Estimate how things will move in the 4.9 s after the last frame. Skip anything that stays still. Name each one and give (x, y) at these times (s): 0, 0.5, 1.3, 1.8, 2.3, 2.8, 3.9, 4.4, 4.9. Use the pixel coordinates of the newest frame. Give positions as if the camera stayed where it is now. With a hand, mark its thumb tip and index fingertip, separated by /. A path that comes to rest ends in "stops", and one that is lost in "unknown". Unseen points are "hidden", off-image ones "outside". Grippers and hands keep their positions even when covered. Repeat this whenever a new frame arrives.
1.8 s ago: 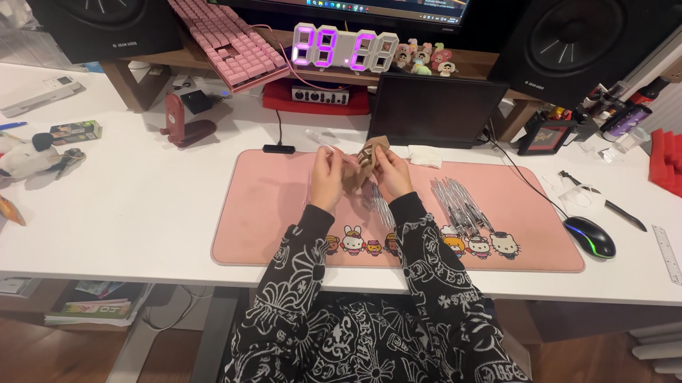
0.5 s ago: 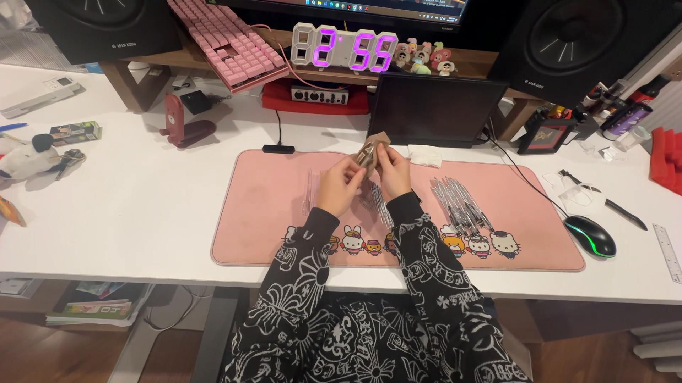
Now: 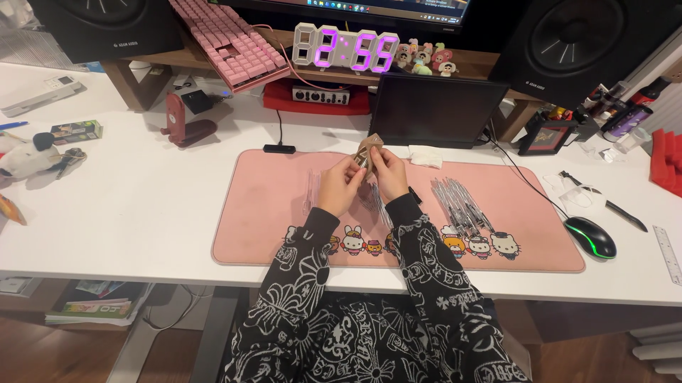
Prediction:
right hand: (372, 147)/(365, 150) (383, 143)/(376, 143) (381, 144)/(373, 143) (380, 145)/(373, 144) (384, 143)/(377, 141) (391, 142)/(386, 140) (382, 145)/(380, 141) (380, 145)/(380, 141) (374, 144)/(368, 144)

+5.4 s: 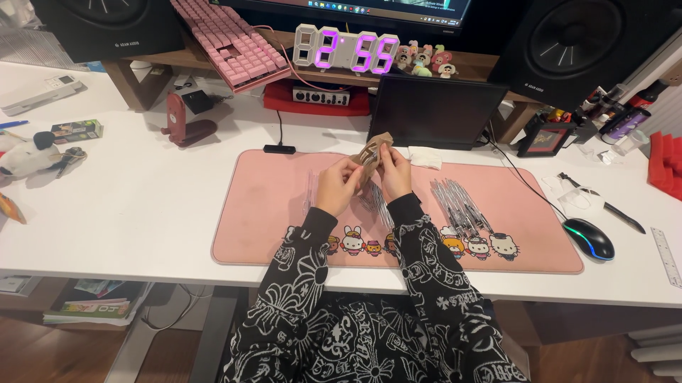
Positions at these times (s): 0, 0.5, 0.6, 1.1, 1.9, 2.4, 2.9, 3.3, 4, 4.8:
clear plastic pen barrel: (360, 165) (362, 164) (364, 163) (362, 165) (358, 164) (360, 160) (354, 159) (347, 154) (360, 164) (361, 167)
left hand: (362, 169)/(362, 171) (362, 170)/(360, 169) (362, 170)/(360, 168) (363, 170)/(361, 168) (360, 169)/(359, 166) (355, 164)/(355, 164) (355, 164)/(354, 159) (356, 157)/(352, 150) (366, 167)/(367, 170) (360, 172)/(359, 169)

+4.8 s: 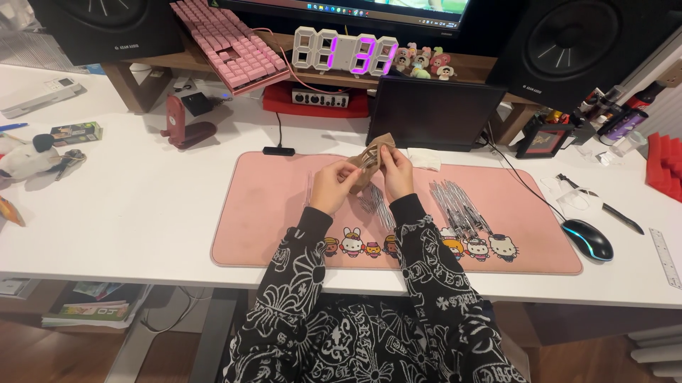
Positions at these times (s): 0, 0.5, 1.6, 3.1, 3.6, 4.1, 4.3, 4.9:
clear plastic pen barrel: (360, 168) (360, 169) (359, 166) (306, 146) (299, 159) (303, 161) (303, 163) (331, 173)
left hand: (359, 173)/(359, 171) (354, 167)/(358, 177) (352, 164)/(356, 174) (286, 139)/(290, 136) (278, 140)/(290, 144) (281, 138)/(294, 143) (281, 138)/(294, 142) (321, 149)/(330, 151)
right hand: (379, 144)/(374, 144) (385, 143)/(380, 141) (386, 144)/(383, 139) (404, 149)/(402, 147) (362, 200)/(364, 197) (367, 210)/(371, 209) (364, 206)/(367, 203) (366, 182)/(365, 179)

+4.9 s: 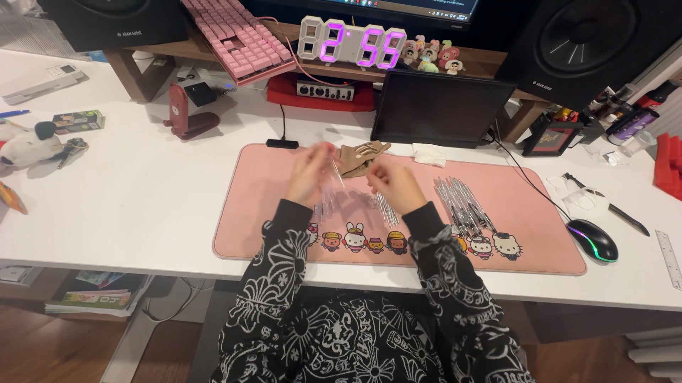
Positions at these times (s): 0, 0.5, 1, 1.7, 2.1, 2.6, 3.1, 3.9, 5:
clear plastic pen barrel: (335, 168) (347, 176) (336, 160) (335, 158) (336, 159) (342, 161) stops
small clear pen tip: hidden (391, 150) (390, 152) (378, 162) stops
left hand: (325, 144)/(334, 145) (352, 163)/(350, 156) (337, 154)/(345, 148) (349, 156)/(349, 154) (351, 157)/(351, 156) (357, 161)/(357, 158) stops
right hand: (369, 178)/(368, 174) (392, 157)/(391, 147) (393, 157)/(394, 153) (382, 161)/(381, 156) stops

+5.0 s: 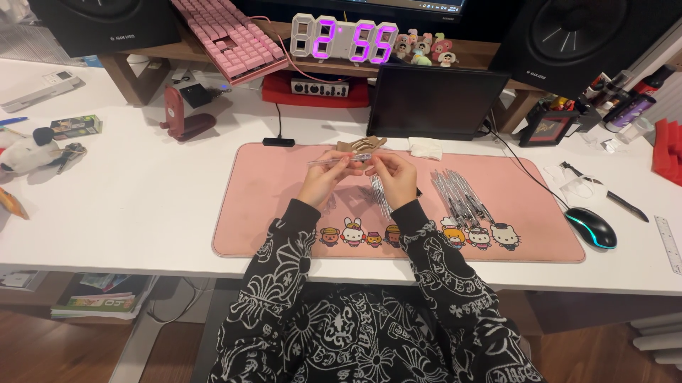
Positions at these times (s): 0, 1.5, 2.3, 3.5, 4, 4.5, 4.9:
clear plastic pen barrel: (340, 160) (365, 165) (361, 189) (353, 224) (354, 224) (352, 224) (349, 227)
small clear pen tip: (369, 156) (388, 147) hidden hidden hidden hidden hidden
left hand: (349, 157)/(354, 152) (361, 173)/(364, 166) (366, 178)/(368, 176) (363, 228)/(358, 221) (364, 233)/(359, 220) (368, 229)/(358, 218) (368, 189)/(365, 188)
right hand: (372, 158)/(371, 153) (394, 147)/(393, 143) (370, 160)/(368, 151) (385, 191)/(390, 189) (386, 187)/(393, 187) (383, 185)/(391, 185) (381, 165)/(384, 164)

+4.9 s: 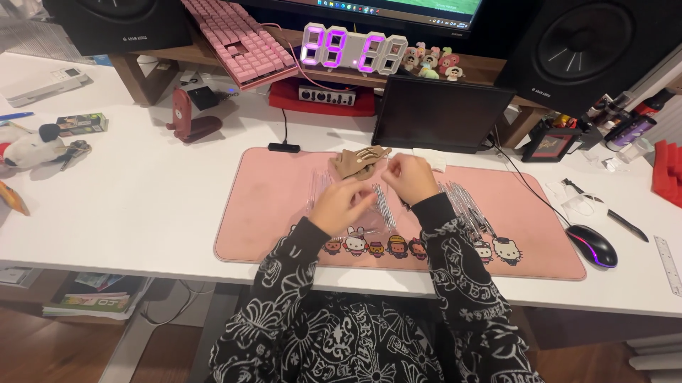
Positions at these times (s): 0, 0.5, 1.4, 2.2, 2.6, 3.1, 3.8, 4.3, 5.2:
thin pen ink refill: (376, 176) (360, 155) (351, 140) (359, 173) (364, 165) (360, 162) (370, 154) (372, 158) (369, 172)
left hand: (375, 198)/(372, 197) (353, 162)/(361, 166) (351, 159)/(358, 163) (361, 175)/(366, 179) (362, 174)/(363, 179) (357, 172)/(358, 177) (366, 178)/(362, 182) stops
right hand: (388, 174)/(391, 173) (368, 134)/(371, 137) (372, 154)/(383, 135) (359, 161)/(356, 158) (366, 157)/(360, 163) (360, 161)/(355, 157) (369, 157)/(363, 156) (372, 156)/(365, 155) (378, 153)/(370, 153)

